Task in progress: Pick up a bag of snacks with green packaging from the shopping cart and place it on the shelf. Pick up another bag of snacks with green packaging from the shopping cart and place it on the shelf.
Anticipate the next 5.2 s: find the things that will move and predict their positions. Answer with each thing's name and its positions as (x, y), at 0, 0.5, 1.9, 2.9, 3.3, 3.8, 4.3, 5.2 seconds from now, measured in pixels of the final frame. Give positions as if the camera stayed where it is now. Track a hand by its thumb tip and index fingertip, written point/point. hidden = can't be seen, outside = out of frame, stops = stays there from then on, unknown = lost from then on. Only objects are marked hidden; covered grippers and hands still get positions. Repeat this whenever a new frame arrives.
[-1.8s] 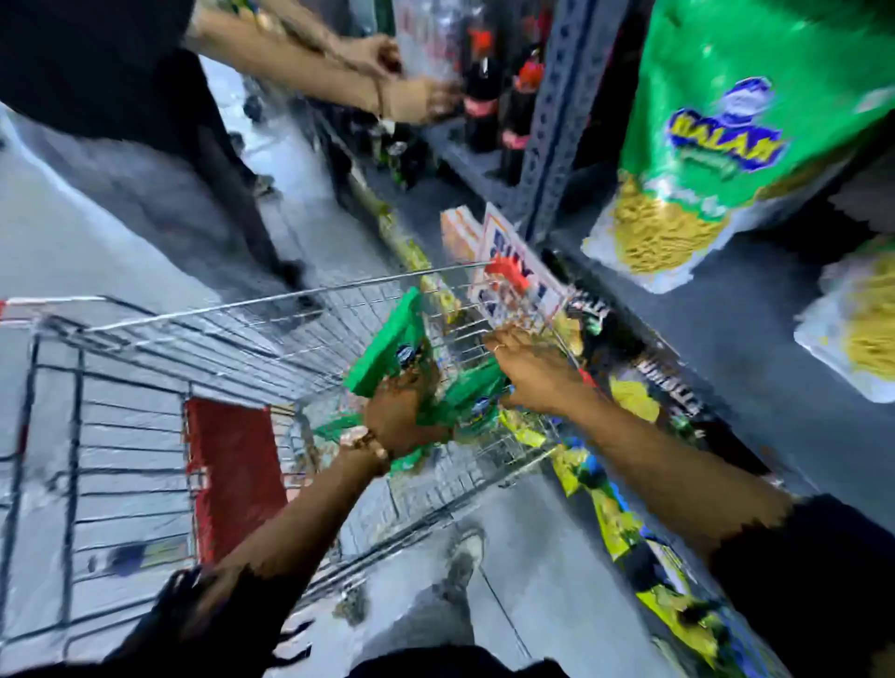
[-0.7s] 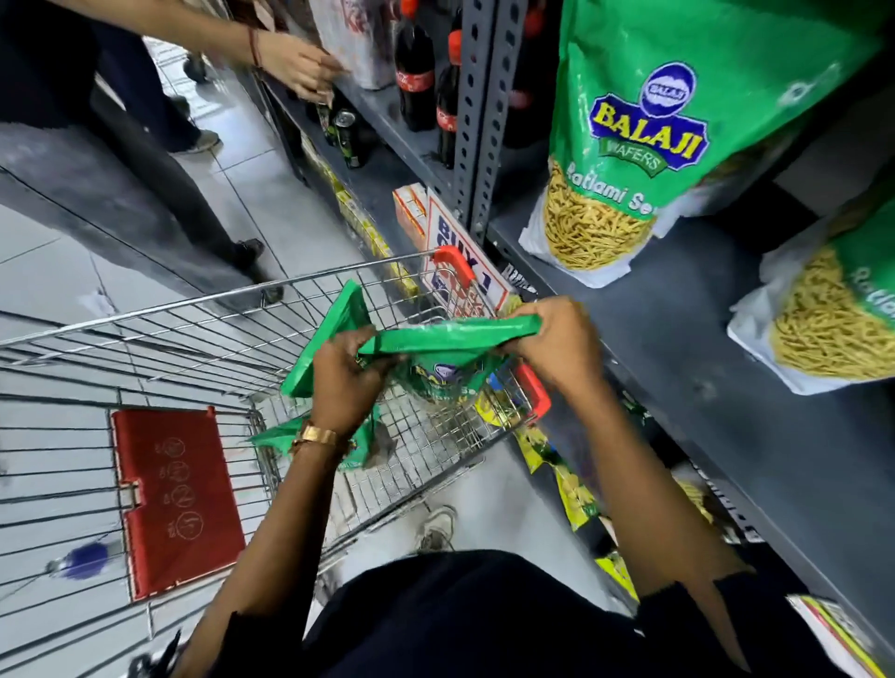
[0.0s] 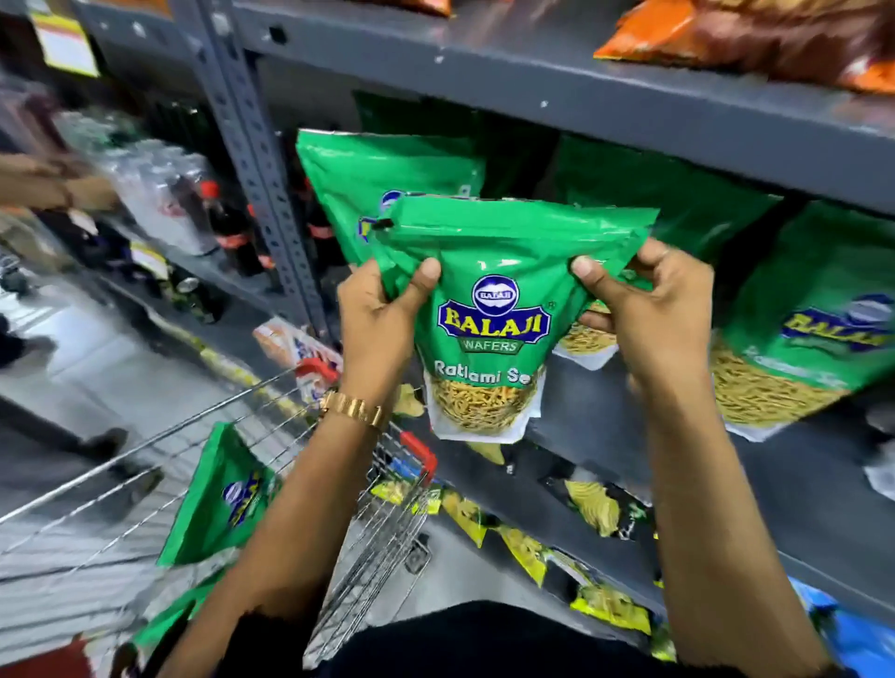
green Balaji snack bag: (492, 316) (589, 305) hidden hidden (579, 316) stops
green Balaji snack bag: (175, 615) hidden (227, 598) (221, 571) (292, 474) (640, 429) (874, 403) (820, 400)
left hand: (433, 263)/(428, 253) (548, 246)/(546, 235) (205, 644)/(142, 611) (168, 593)/(154, 593) (208, 459)/(190, 451) (561, 341)/(564, 313) (853, 293)/(821, 285) (675, 456)/(649, 407)
right hand: (577, 263)/(583, 241) (667, 253)/(688, 248) (267, 581)/(256, 531) (276, 535)/(271, 503) (342, 417)/(354, 401) (750, 371)/(781, 350) outside (732, 483)/(784, 455)

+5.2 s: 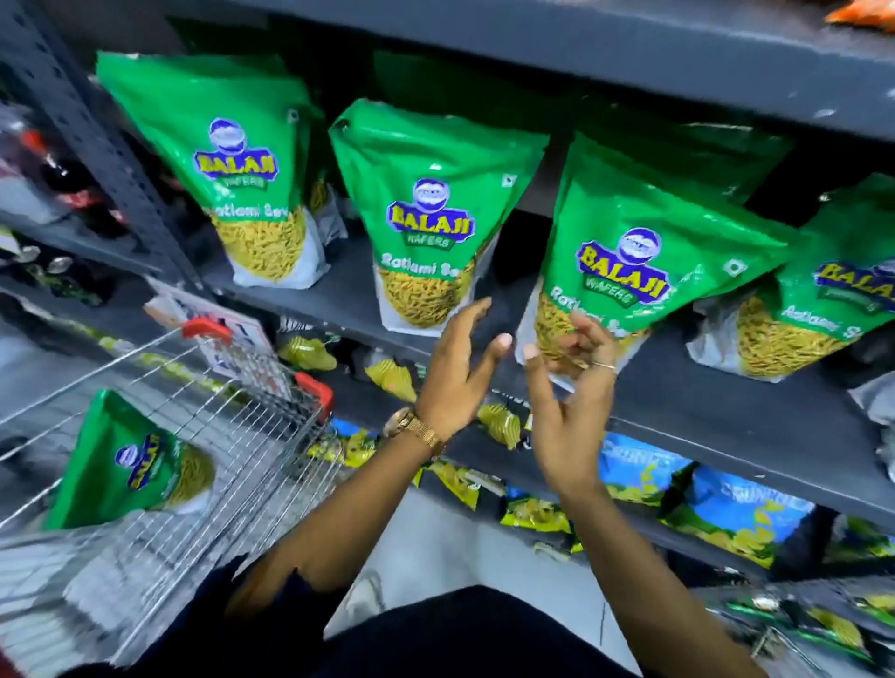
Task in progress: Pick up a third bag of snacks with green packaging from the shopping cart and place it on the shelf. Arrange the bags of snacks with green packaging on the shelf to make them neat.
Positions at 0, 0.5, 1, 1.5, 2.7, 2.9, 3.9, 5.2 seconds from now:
green Balaji snack bag: (129, 464) (129, 464) (115, 460) (128, 458) (197, 330) (326, 295) outside outside
left hand: (506, 337)/(490, 302) (173, 450)/(165, 440) (150, 490)/(93, 521) (145, 489)/(111, 506) (143, 347)/(137, 323) (265, 293)/(269, 278) (847, 337)/(843, 331) outside
right hand: (535, 344)/(570, 314) (217, 407)/(213, 386) (154, 435)/(145, 404) (151, 447)/(156, 417) (237, 365)/(269, 378) (340, 327)/(398, 363) (892, 371)/outside outside

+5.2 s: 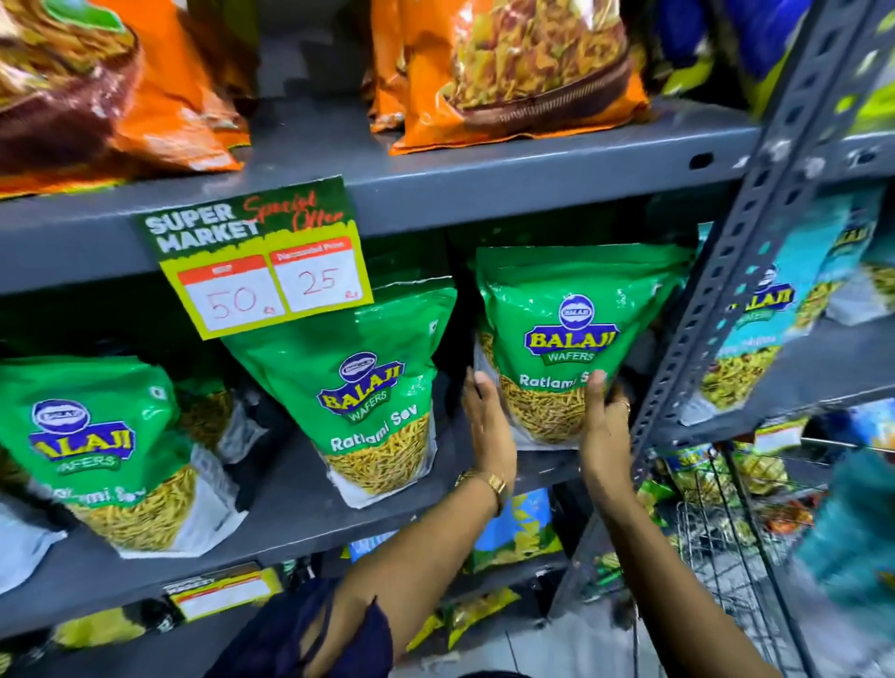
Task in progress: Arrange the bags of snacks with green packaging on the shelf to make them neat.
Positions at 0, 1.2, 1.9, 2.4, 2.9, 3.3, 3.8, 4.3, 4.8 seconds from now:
green Balaji snack bag: (20, 542) (20, 542) (20, 542) (20, 542) (20, 542) (20, 542) (20, 542) (20, 542) outside
green Balaji snack bag: (101, 450) (101, 450) (101, 450) (101, 450) (101, 450) (154, 426) (197, 418) (227, 410) (227, 410)
green Balaji snack bag: (361, 390) (361, 390) (379, 386) (395, 396) stops
left hand: (487, 371)/(476, 364) (403, 483)/(341, 436) (311, 424)/(344, 400) (269, 486)/(310, 452) (35, 507)/(39, 486) (46, 502)/(109, 464) (60, 513)/(118, 467) outside outside
right hand: (599, 365)/(592, 371) (462, 436)/(454, 417) (421, 394)/(404, 386) (375, 447)/(439, 405) (143, 497)/(221, 435) (158, 453)/(241, 420) (202, 451)/(275, 433) outside outside

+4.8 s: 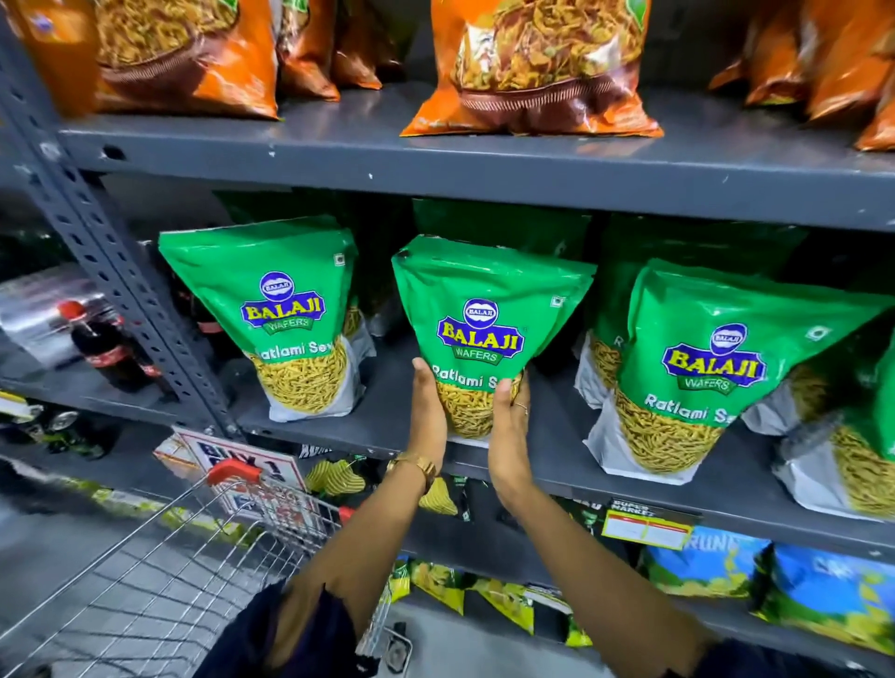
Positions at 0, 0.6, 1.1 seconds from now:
left hand: (422, 360)/(453, 353) (297, 387)/(283, 384) (245, 349)/(270, 350)
right hand: (503, 374)/(517, 358) (386, 443)/(375, 430) (300, 352)/(336, 344)

